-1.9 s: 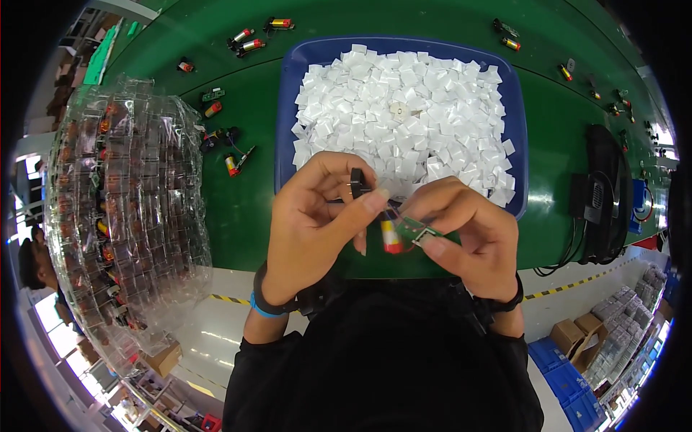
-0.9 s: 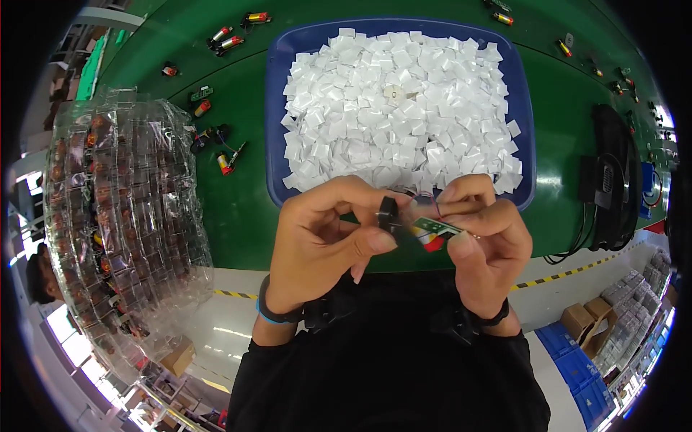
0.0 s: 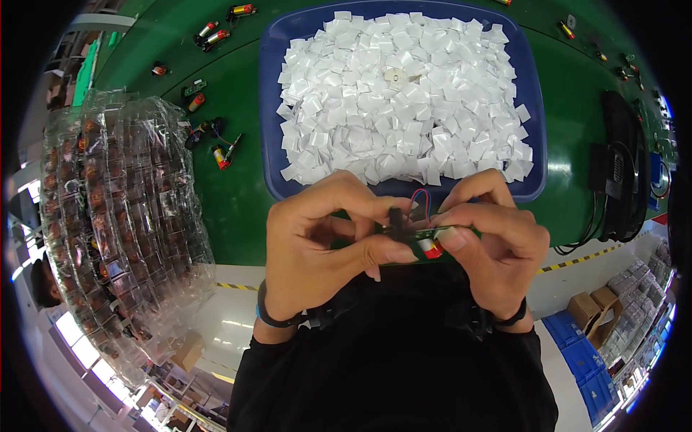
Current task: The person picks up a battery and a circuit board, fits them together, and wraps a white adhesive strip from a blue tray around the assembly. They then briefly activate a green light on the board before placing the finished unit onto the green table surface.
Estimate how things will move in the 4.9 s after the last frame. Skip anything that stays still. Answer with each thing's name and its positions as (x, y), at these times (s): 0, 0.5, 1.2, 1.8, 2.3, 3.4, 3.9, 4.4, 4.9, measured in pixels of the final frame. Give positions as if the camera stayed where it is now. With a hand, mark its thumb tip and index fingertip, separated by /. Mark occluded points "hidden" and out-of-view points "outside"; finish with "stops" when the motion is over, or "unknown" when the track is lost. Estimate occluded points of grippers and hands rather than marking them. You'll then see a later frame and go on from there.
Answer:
battery and circuit board assembly: (422, 231) (418, 245) (416, 244) (416, 229) (426, 197) (408, 207) (419, 218) (413, 236) (417, 212)
left hand: (405, 248)/(402, 202) (395, 265)/(402, 213) (399, 246)/(396, 222) (403, 227)/(406, 205) (406, 255)/(399, 224) (393, 202)/(390, 181) (387, 241)/(395, 197) (382, 252)/(399, 200) (396, 231)/(413, 196)
right hand: (432, 238)/(438, 218) (433, 263)/(446, 234) (434, 257)/(439, 230) (438, 241)/(438, 222) (455, 229)/(450, 209) (432, 204)/(423, 162) (432, 235)/(430, 206) (424, 261)/(439, 234) (440, 233)/(454, 229)

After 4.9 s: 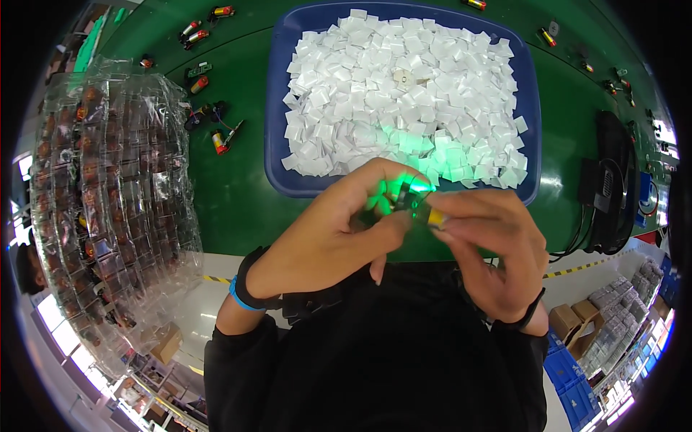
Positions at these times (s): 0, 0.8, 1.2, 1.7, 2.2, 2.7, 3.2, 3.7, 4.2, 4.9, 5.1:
battery and circuit board assembly: (419, 207) (406, 200) (405, 201) (404, 216) (416, 217) (431, 220) (418, 216) (410, 202) (420, 209) (306, 8) outside
battery and circuit board assembly: (476, 3) (476, 3) (476, 3) (476, 3) (476, 3) (476, 3) (476, 3) (476, 3) (476, 3) outside (408, 10)
left hand: (398, 226)/(416, 192) (406, 221)/(409, 178) (394, 217)/(393, 167) (386, 226)/(398, 184) (399, 235)/(405, 192) (390, 225)/(414, 203) (401, 220)/(405, 184) (406, 214)/(417, 175) (415, 211)/(416, 193) outside (343, 9)/(362, 37)
right hand: (440, 230)/(457, 224) (437, 218)/(448, 211) (412, 236)/(436, 201) (408, 238)/(419, 210) (417, 232)/(419, 218) (421, 239)/(426, 222) (422, 229)/(430, 199) (421, 232)/(447, 192) (427, 226)/(443, 181) outside (452, 33)/(462, 22)

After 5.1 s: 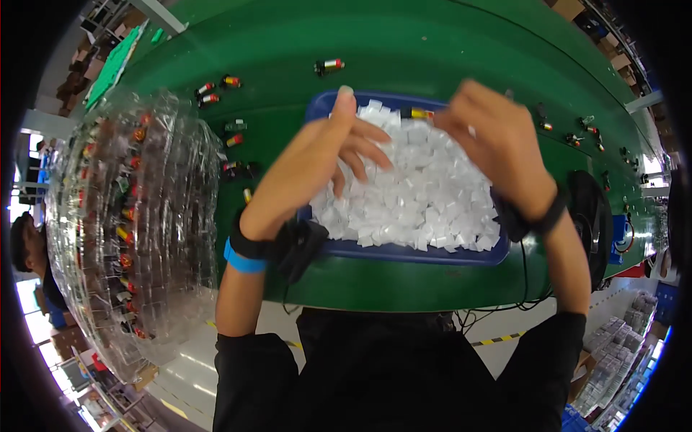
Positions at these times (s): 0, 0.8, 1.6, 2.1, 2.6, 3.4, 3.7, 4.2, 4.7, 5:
battery and circuit board assembly: (417, 113) (423, 243) (425, 238) (417, 272) (410, 264) (418, 270) (403, 261) (408, 269) (420, 268) (392, 217)
left hand: (374, 116)/(382, 134) (406, 273)/(409, 248) (402, 243)/(402, 237) (394, 246)/(412, 258) (388, 272)/(401, 253) (412, 291)/(421, 254) (402, 281)/(403, 246) (402, 280)/(408, 245) (419, 290)/(422, 257) (360, 229)/(345, 196)
right hand: (447, 133)/(456, 124) (427, 269)/(435, 250) (437, 243)/(440, 215) (426, 287)/(431, 273) (427, 273)/(428, 266) (430, 275)/(436, 272) (432, 286)/(452, 264) (407, 289)/(422, 268) (429, 284)/(432, 266) (419, 221)/(416, 202)

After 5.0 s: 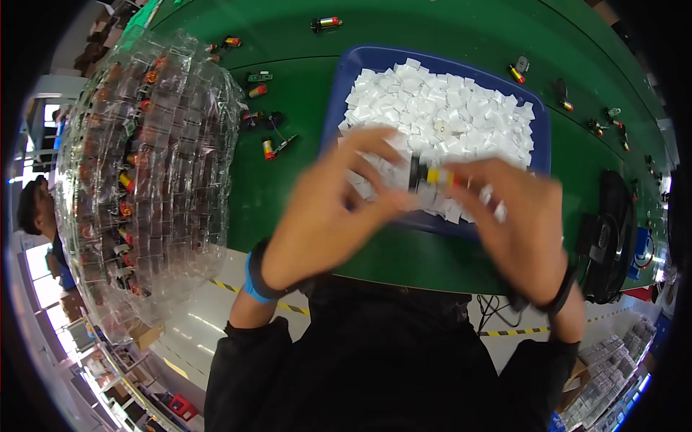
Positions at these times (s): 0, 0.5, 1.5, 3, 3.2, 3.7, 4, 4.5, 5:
battery and circuit board assembly: (431, 175) (443, 35) (443, 35) hidden hidden hidden hidden hidden hidden
battery and circuit board assembly: (272, 146) (301, 157) (427, 220) (448, 260) (446, 252) (438, 247) (441, 253) (440, 252) (434, 251)
left hand: (392, 186)/(378, 148) (291, 161)/(291, 156) (413, 228)/(406, 195) (417, 256)/(419, 231) (405, 261)/(417, 230) (411, 257)/(418, 220) (419, 259)/(425, 223) (421, 260)/(425, 225) (416, 265)/(421, 228)
right hand: (458, 186)/(458, 163) (451, 50)/(452, 28) (442, 242)/(447, 237) (462, 273)/(475, 241) (463, 264)/(480, 231) (446, 268)/(463, 249) (444, 269)/(462, 251) (444, 266)/(462, 251) (440, 270)/(455, 256)

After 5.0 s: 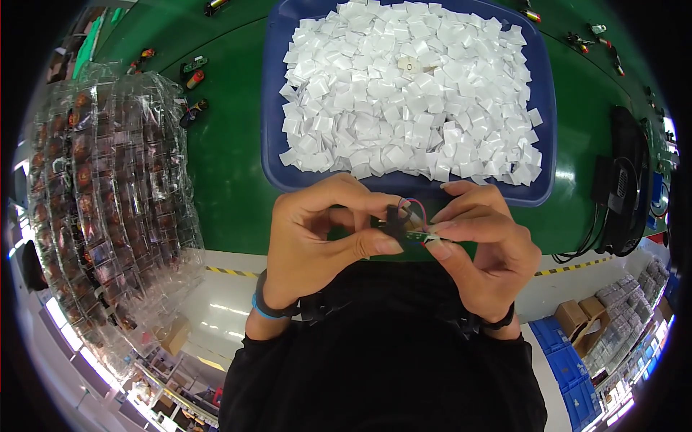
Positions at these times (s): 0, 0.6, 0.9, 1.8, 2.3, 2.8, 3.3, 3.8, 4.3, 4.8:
battery and circuit board assembly: (413, 225) (423, 229) (418, 225) (431, 204) (403, 193) (408, 213) (418, 225) (405, 230) (408, 201) (406, 197)
left hand: (393, 244)/(392, 199) (400, 246)/(400, 200) (396, 239)/(398, 207) (393, 238)/(391, 199) (388, 217)/(387, 200) (392, 208)/(391, 193) (388, 250)/(395, 207) (391, 236)/(396, 190) (393, 210)/(400, 160) (391, 217)/(401, 181)
right hand: (425, 247)/(439, 230) (433, 246)/(449, 222) (425, 249)/(432, 227) (444, 236)/(446, 217) (436, 219)/(449, 203) (416, 230)/(415, 191) (430, 238)/(438, 210) (426, 262)/(432, 235) (443, 216)/(458, 223) (449, 220)/(452, 212)

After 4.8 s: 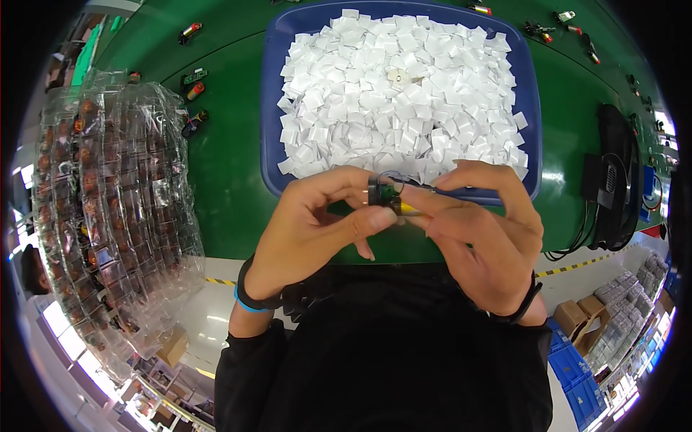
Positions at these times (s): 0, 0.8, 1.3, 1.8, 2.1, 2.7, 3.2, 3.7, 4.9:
battery and circuit board assembly: (396, 199) (376, 212) (385, 234) (397, 236) (394, 238) (411, 181) outside outside outside
battery and circuit board assembly: hidden hidden hidden hidden hidden outside outside (384, 126) (413, 153)
left hand: (383, 219)/(392, 186) (375, 232)/(363, 185) (383, 250)/(376, 210) (395, 256)/(401, 232) (400, 264)/(403, 234) (422, 188)/(399, 171) outside (402, 164)/(398, 164) (411, 184)/(404, 152)
right hand: (438, 221)/(440, 211) (393, 234)/(408, 206) (402, 250)/(418, 210) (411, 262)/(422, 220) (413, 258)/(411, 227) (429, 208)/(407, 152) outside (456, 156)/(435, 137) (466, 131)/(468, 119)

